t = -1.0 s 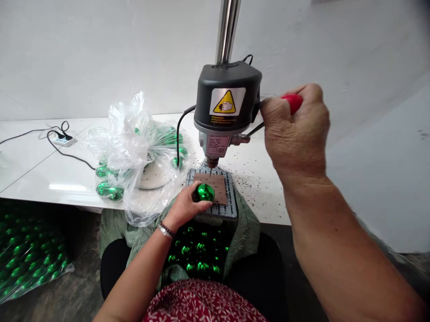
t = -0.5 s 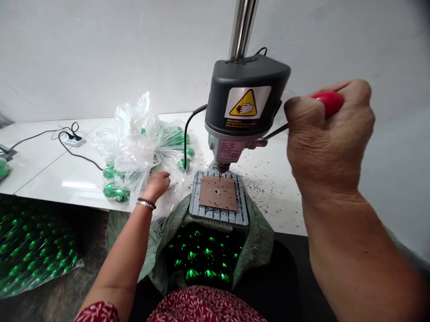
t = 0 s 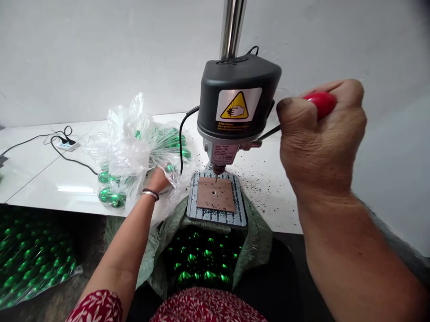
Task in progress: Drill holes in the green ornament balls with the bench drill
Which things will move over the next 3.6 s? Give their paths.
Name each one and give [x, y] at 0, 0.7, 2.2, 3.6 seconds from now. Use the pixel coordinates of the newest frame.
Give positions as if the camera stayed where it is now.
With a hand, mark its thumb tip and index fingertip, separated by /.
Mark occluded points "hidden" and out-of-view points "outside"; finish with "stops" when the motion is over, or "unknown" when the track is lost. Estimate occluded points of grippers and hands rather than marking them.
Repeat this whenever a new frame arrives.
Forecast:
drill press lever with red knob: [319, 104] [313, 103] [308, 160] [312, 112]
green ornament ball: [169, 169] [200, 190] [215, 188] [208, 215]
left hand: [178, 172]/[176, 169] [208, 195]/[204, 184] [221, 196]/[213, 177] [214, 227]/[212, 205]
right hand: [283, 102]/[291, 107] [279, 97]/[300, 104] [284, 152]/[294, 156] [279, 108]/[289, 106]

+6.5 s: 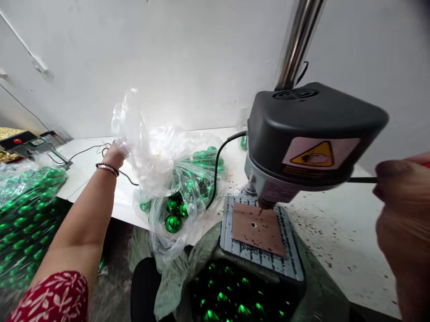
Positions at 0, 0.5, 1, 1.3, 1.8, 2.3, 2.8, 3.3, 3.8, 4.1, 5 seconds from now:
green ornament ball: hidden [172, 202] [192, 236] [224, 240] [228, 224] [245, 217] [250, 218] [247, 215] [248, 213] [254, 219] [256, 220]

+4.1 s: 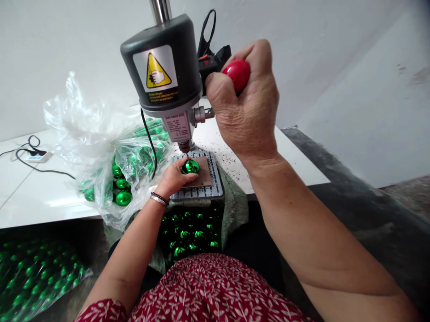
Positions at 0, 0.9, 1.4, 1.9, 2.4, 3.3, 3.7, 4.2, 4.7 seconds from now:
drill press lever with red knob: [235, 76] [239, 112] [236, 137] [229, 156] [239, 79] [239, 82] [236, 86] [235, 90] [236, 90]
green ornament ball: [191, 168] [193, 169] [192, 168] [192, 170] [187, 188] hidden hidden hidden hidden
green ornament ball: [123, 198] [123, 198] [123, 198] [123, 198] [123, 198] [125, 190] [127, 184] [173, 174] [185, 169]
left hand: [196, 176]/[193, 159] [198, 177]/[192, 159] [198, 177]/[192, 160] [198, 177]/[192, 160] [194, 200]/[188, 176] unknown
right hand: [213, 77]/[230, 74] [216, 110]/[228, 113] [217, 132]/[227, 132] [214, 150]/[221, 147] [214, 80]/[227, 80] [210, 85]/[228, 80] [209, 86]/[226, 84] [210, 86]/[224, 88] [212, 81]/[223, 87]

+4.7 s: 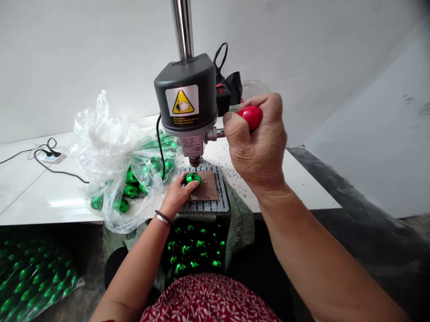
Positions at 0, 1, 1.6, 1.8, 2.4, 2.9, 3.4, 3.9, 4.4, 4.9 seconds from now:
drill press lever with red knob: [249, 118] [252, 139] [248, 155] [247, 160] [252, 95] [254, 96] [253, 97] stops
green ornament ball: [192, 181] [198, 181] [198, 181] [198, 181] [193, 196] hidden hidden hidden hidden hidden
green ornament ball: [144, 188] [144, 188] [144, 188] [144, 188] [144, 188] [144, 188] [141, 184] [179, 184] [189, 180] [197, 182]
left hand: [198, 181]/[195, 176] [205, 187]/[197, 172] [205, 187]/[197, 172] [205, 187]/[197, 172] [200, 204]/[196, 188] [133, 195]/[142, 189] [145, 189]/[140, 182] [182, 187]/[182, 179] [195, 183]/[189, 174] [198, 190]/[195, 174]
right hand: [229, 109]/[237, 114] [232, 133]/[241, 136] [231, 149]/[238, 150] [229, 157]/[236, 155] [228, 97]/[240, 96] [228, 100]/[241, 98] [224, 102]/[239, 99] [228, 97]/[238, 98] [225, 91]/[240, 99] [225, 95]/[241, 99]

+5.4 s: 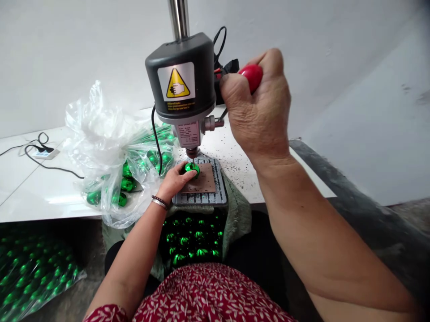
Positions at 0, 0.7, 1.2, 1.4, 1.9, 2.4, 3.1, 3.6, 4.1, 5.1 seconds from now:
drill press lever with red knob: [249, 79] [252, 91] [254, 97] [255, 104] [249, 132] [244, 146] [251, 84] [255, 84] [254, 86] [249, 87]
green ornament ball: [191, 170] [194, 174] [197, 174] [197, 174] [197, 175] [196, 173] [192, 184] hidden hidden hidden
green ornament ball: [127, 184] [127, 184] [127, 184] [127, 184] [127, 184] [127, 184] [127, 184] [129, 181] [131, 178] [185, 172]
left hand: [195, 172]/[192, 164] [200, 181]/[196, 167] [202, 181]/[197, 165] [202, 181]/[197, 166] [202, 181]/[196, 166] [202, 181]/[198, 168] [196, 192]/[191, 176] [131, 186]/[140, 178] [143, 180]/[139, 178] [191, 178]/[181, 163]
right hand: [223, 77]/[245, 80] [225, 87]/[243, 90] [229, 97]/[243, 99] [231, 103]/[242, 106] [229, 125]/[238, 131] [226, 139]/[234, 140] [224, 82]/[237, 87] [230, 91]/[241, 85] [226, 91]/[238, 86] [227, 78]/[237, 88]

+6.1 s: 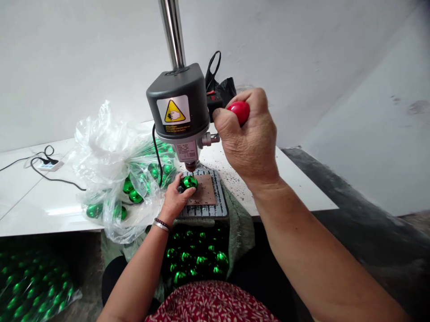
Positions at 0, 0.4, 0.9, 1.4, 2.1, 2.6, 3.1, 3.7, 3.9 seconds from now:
drill press lever with red knob: [237, 113] [239, 114] [237, 106] [235, 91] [241, 121] [239, 151] [236, 168] [238, 98] [240, 98]
green ornament ball: [188, 184] [193, 186] [195, 185] [195, 186] [194, 187] [195, 187] [194, 187] [189, 200] [174, 224]
left hand: [193, 188]/[184, 173] [196, 194]/[192, 178] [199, 192]/[195, 178] [200, 192]/[195, 179] [201, 190]/[192, 180] [201, 190]/[192, 181] [202, 191]/[193, 181] [198, 206]/[190, 190] [191, 223]/[183, 200]
right hand: [217, 107]/[229, 113] [218, 110]/[228, 115] [213, 101]/[230, 106] [216, 87]/[234, 98] [224, 119]/[233, 126] [223, 145]/[231, 151] [222, 166]/[225, 163] [218, 94]/[227, 102] [222, 99]/[229, 105]

